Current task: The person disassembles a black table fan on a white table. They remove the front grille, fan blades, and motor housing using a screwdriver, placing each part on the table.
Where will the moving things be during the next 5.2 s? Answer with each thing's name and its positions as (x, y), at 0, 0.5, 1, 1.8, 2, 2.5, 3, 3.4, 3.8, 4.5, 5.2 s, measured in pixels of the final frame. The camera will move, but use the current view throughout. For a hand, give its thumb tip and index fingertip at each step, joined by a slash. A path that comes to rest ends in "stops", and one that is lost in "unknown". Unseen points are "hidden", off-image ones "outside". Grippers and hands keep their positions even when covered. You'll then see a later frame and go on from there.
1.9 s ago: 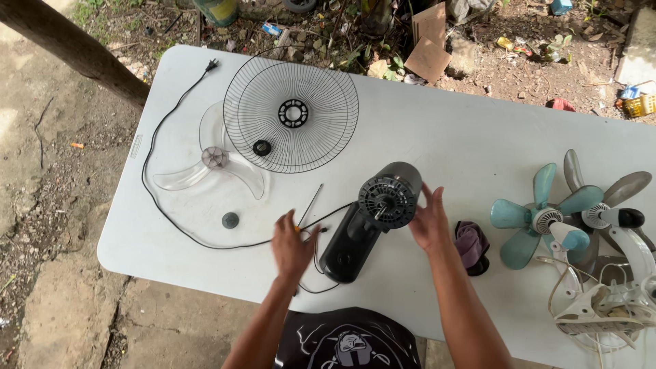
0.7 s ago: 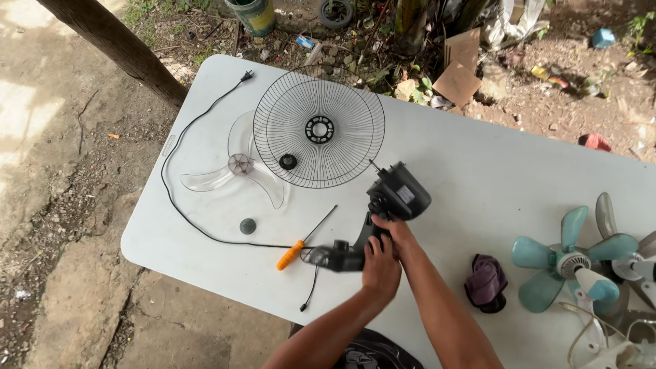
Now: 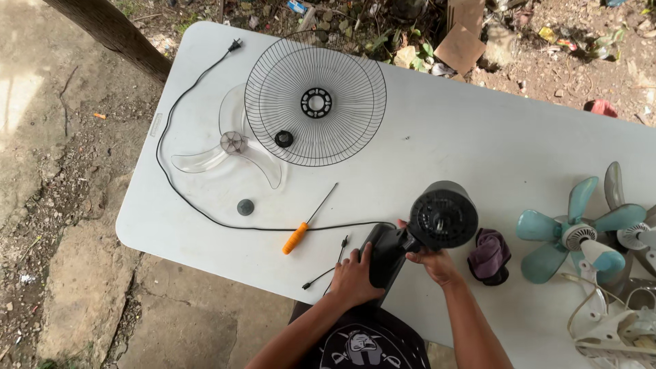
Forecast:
black fan base with motor: (386, 254) (385, 261) (384, 260) (368, 265) (368, 263) (372, 263) (354, 282) (373, 311) (375, 312) (370, 306) (366, 303)
black cylindrical motor housing: (446, 200) (442, 220) (440, 214) (444, 220) (444, 217) (446, 221) (436, 225) (445, 241) (449, 242) (450, 250) (451, 245)
round black vented motor cover: (444, 219) (425, 245) (426, 239) (434, 243) (435, 242) (433, 241) (412, 242) (414, 248) (414, 248) (424, 261) (425, 253)
left hand: (382, 296)/(365, 243) (379, 295)/(368, 245) (395, 295)/(372, 231) (443, 272)/(427, 214) (443, 272)/(425, 214) (443, 276)/(425, 212) (426, 278)/(388, 216) (422, 281)/(389, 218) (414, 286)/(388, 219) (440, 304)/(426, 216) (423, 293)/(423, 221)
right hand: (404, 258)/(405, 224) (471, 241)/(444, 232) (459, 219)/(444, 218) (454, 226)/(448, 222) (455, 229)/(452, 221) (452, 245)/(456, 220) (453, 247)/(439, 227) (428, 274)/(418, 241) (420, 277)/(421, 247) (423, 271)/(417, 239) (440, 267)/(467, 223)

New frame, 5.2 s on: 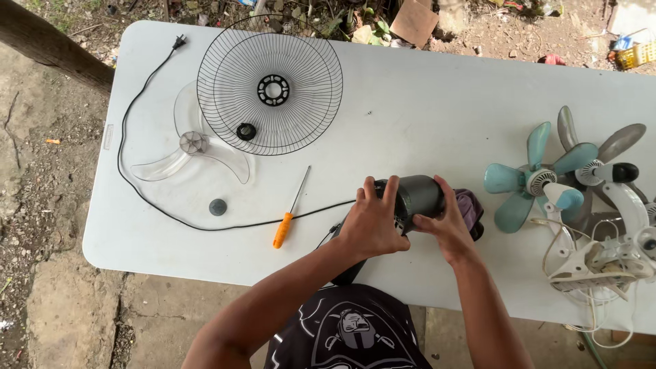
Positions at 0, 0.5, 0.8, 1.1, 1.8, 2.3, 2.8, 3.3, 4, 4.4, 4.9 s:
black fan base with motor: (348, 266) (338, 239) (338, 241) (335, 240) (333, 246) (346, 251) (342, 243) (354, 254) stops
black cylindrical motor housing: (420, 197) (415, 192) (416, 192) (418, 193) (410, 194) (397, 187) (395, 183) (416, 189) (410, 198) (408, 195) (402, 190)
round black vented motor cover: (395, 207) (399, 212) (400, 215) (397, 217) (391, 218) (391, 226) (373, 220) (374, 225) (355, 218) (345, 215) (348, 215)
left hand: (399, 245)/(389, 177) (403, 247)/(390, 180) (399, 246)/(392, 184) (399, 248)/(392, 183) (410, 255)/(390, 187) (380, 213)/(373, 197) (378, 167)/(375, 184) (410, 181)/(407, 198) (401, 184)/(397, 207) (395, 171)/(399, 186) (378, 156)/(386, 174)
right hand: (412, 219)/(434, 176) (414, 225)/(425, 203) (404, 225)/(414, 218) (404, 223)/(412, 220) (417, 214)/(422, 183) (383, 203)/(398, 196) (376, 205)/(389, 200) (391, 211)/(393, 210) (368, 216)/(391, 203) (341, 224)/(362, 213) (358, 219)/(371, 205)

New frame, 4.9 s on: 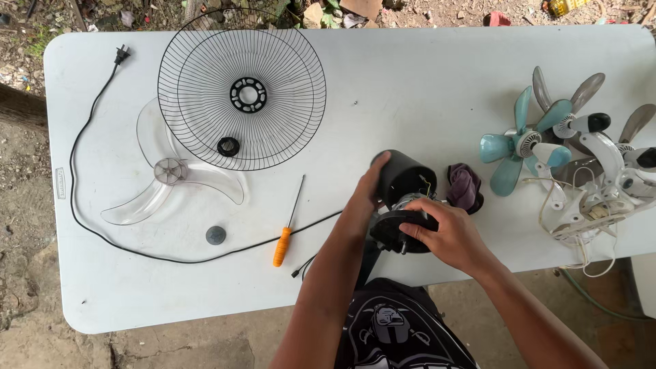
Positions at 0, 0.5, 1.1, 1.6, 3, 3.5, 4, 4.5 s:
black cylindrical motor housing: (404, 177) (356, 162) (235, 162) (322, 119) (364, 72) stops
round black vented motor cover: (403, 231) (414, 253) (425, 172) (410, 140) (374, 144) stops
orange-handled screwdriver: (288, 224) (288, 224) (288, 224) (288, 224) (294, 224) (297, 227) (268, 215) (275, 224)
left hand: (387, 153)/(390, 167) (325, 146)/(346, 153) (211, 162)/(214, 169) (322, 110)/(288, 99) (294, 250)/(292, 249) (276, 258)/(263, 246) (242, 237)/(234, 227) (320, 266)/(317, 259)
right hand: (401, 228)/(408, 210) (419, 236)/(416, 226) (454, 160)/(449, 154) (425, 150)/(427, 148) (409, 172)/(410, 164) (408, 188)/(408, 184) (407, 211)/(405, 208) (415, 208)/(413, 201)

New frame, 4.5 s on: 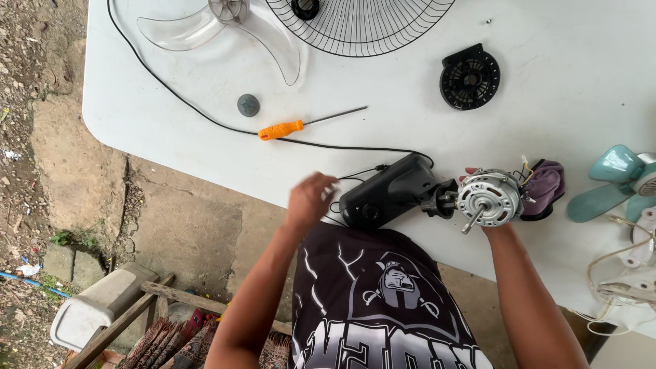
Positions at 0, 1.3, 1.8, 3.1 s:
round black vented motor cover: (469, 79) (455, 89) (456, 88) (449, 91)
left hand: (335, 189)/(335, 181) (439, 101)/(437, 93) (444, 73)/(444, 70) (449, 113)/(462, 98)
right hand: (467, 177)/(468, 168) (435, 124)/(483, 94) (436, 124)/(480, 92) (437, 132)/(471, 90)

